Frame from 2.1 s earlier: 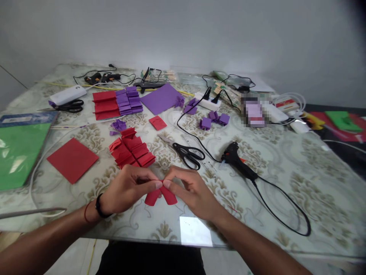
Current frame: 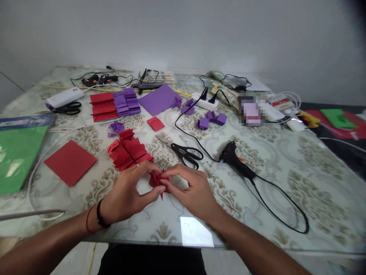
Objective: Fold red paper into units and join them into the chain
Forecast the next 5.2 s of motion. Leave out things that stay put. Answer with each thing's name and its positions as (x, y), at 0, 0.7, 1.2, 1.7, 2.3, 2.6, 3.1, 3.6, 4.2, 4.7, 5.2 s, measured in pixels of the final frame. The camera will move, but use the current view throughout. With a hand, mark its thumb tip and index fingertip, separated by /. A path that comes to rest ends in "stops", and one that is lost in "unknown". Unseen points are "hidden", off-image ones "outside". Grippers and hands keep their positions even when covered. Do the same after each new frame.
left hand: (161, 186)/(160, 174) (159, 179)/(159, 171) (157, 178)/(157, 180) (156, 176)/(158, 181) (153, 171)/(158, 170) (149, 172)/(158, 169) (155, 180)/(160, 178) (157, 181)/(158, 183) (152, 176)/(154, 175) (155, 177)/(160, 179) (154, 175)/(161, 180)
right hand: (163, 178)/(162, 179) (163, 176)/(164, 181) (161, 178)/(162, 180) (160, 178)/(166, 189) (169, 179)/(164, 181) (166, 177)/(161, 177) (167, 181)/(163, 176) (167, 181)/(167, 180) (165, 176)/(168, 167) (164, 176)/(162, 169) (164, 177)/(166, 181)

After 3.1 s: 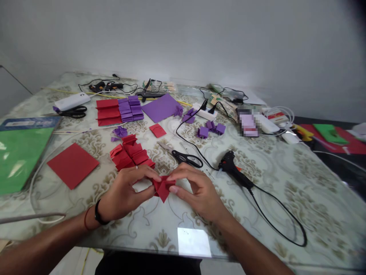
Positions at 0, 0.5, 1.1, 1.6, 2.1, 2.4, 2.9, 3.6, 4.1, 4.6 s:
red folded paper piece: (164, 187) (166, 185) (164, 189) (162, 191) (161, 193) (160, 192) (160, 197) (165, 185) (164, 180) (165, 180)
left hand: (158, 186)/(162, 184) (160, 187)/(160, 189) (154, 181)/(157, 180) (158, 182)/(162, 185) (157, 180)/(163, 186) (157, 178)/(153, 194) (160, 183)/(158, 196) (163, 186)/(161, 188) (161, 180)/(154, 195) (157, 183)/(168, 184)
right hand: (169, 186)/(165, 182) (170, 186)/(169, 186) (168, 182)/(170, 173) (166, 182)/(165, 175) (167, 183)/(168, 187) (167, 183)/(171, 193) (165, 184)/(170, 196) (167, 183)/(168, 185) (167, 182)/(168, 185) (176, 176)/(169, 164)

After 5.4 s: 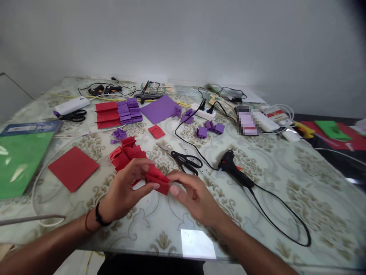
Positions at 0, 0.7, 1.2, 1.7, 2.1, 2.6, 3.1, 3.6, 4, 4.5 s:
left hand: (159, 184)/(155, 165) (162, 185)/(156, 182) (162, 182)/(158, 194) (154, 169)/(154, 185) (155, 173)/(151, 175) (155, 177)/(157, 172) (156, 174)/(153, 167) (155, 180)/(154, 165) (155, 182)/(159, 175) (143, 175)/(149, 173)
right hand: (168, 187)/(161, 183) (165, 182)/(166, 187) (164, 182)/(170, 191) (168, 180)/(168, 171) (168, 184)/(168, 185) (168, 183)/(165, 184) (170, 180)/(166, 168) (171, 177)/(166, 176) (168, 179)/(168, 179) (163, 184)/(171, 177)

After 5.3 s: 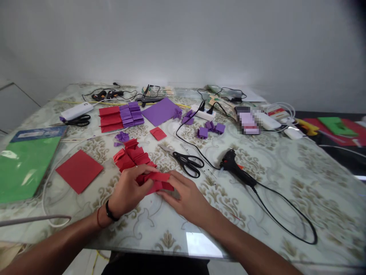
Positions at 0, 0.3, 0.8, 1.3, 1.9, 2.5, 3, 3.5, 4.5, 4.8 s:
red folded paper piece: (158, 182) (159, 183) (161, 182) (159, 180) (171, 187) (175, 192) (173, 193) (166, 188) (174, 193) (174, 193)
left hand: (149, 178)/(158, 172) (154, 182)/(161, 176) (159, 184)/(164, 177) (156, 180)/(159, 173) (158, 186)/(162, 179) (168, 195)/(169, 179) (159, 188)/(162, 185) (163, 194)/(167, 180) (168, 190)/(167, 187) (168, 188)/(168, 192)
right hand: (158, 191)/(157, 185) (161, 191)/(161, 191) (163, 188)/(162, 187) (166, 186)/(162, 187) (168, 186)/(165, 178) (170, 185)/(165, 176) (168, 188)/(166, 176) (166, 184)/(164, 178) (171, 181)/(164, 181) (167, 182)/(164, 181)

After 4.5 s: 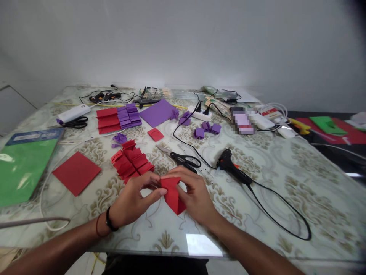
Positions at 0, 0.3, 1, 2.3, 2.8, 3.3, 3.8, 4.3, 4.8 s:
red folded paper piece: (172, 192) (171, 193) (165, 190) (156, 186) (158, 183) (156, 185) (156, 183) (162, 186) (165, 185)
left hand: (165, 190)/(165, 187) (165, 188)/(166, 191) (160, 184)/(158, 184) (151, 184)/(160, 177) (150, 180)/(154, 175) (152, 176)/(159, 169) (148, 178)/(155, 172) (153, 183)/(156, 177) (158, 185)/(162, 177)
right hand: (168, 181)/(161, 181) (164, 182)/(162, 181) (170, 184)/(159, 177) (159, 186)/(154, 172) (161, 191)/(155, 174) (160, 193)/(156, 175) (164, 188)/(157, 175) (168, 189)/(161, 176) (167, 182)/(167, 177)

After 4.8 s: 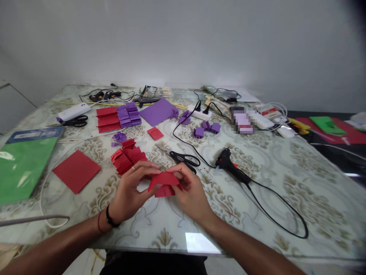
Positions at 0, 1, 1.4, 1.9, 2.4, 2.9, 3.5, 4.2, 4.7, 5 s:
red folded paper piece: (164, 183) (171, 198) (166, 197) (159, 187) (161, 179) (162, 182) (162, 183) (149, 190) (144, 197) (146, 193)
left hand: (158, 183)/(161, 175) (165, 189)/(167, 186) (162, 185)/(163, 189) (155, 175)/(155, 180) (160, 181)/(158, 178) (158, 177)/(160, 180) (157, 178)/(161, 175) (152, 184)/(162, 173) (156, 188)/(160, 185) (150, 184)/(156, 177)
right hand: (166, 181)/(166, 176) (162, 185)/(159, 182) (164, 184)/(158, 182) (161, 181)/(159, 179) (166, 174)/(165, 172) (166, 174)/(165, 175) (166, 176)/(165, 177) (160, 182)/(166, 183) (152, 198)/(157, 193) (159, 191)/(161, 182)

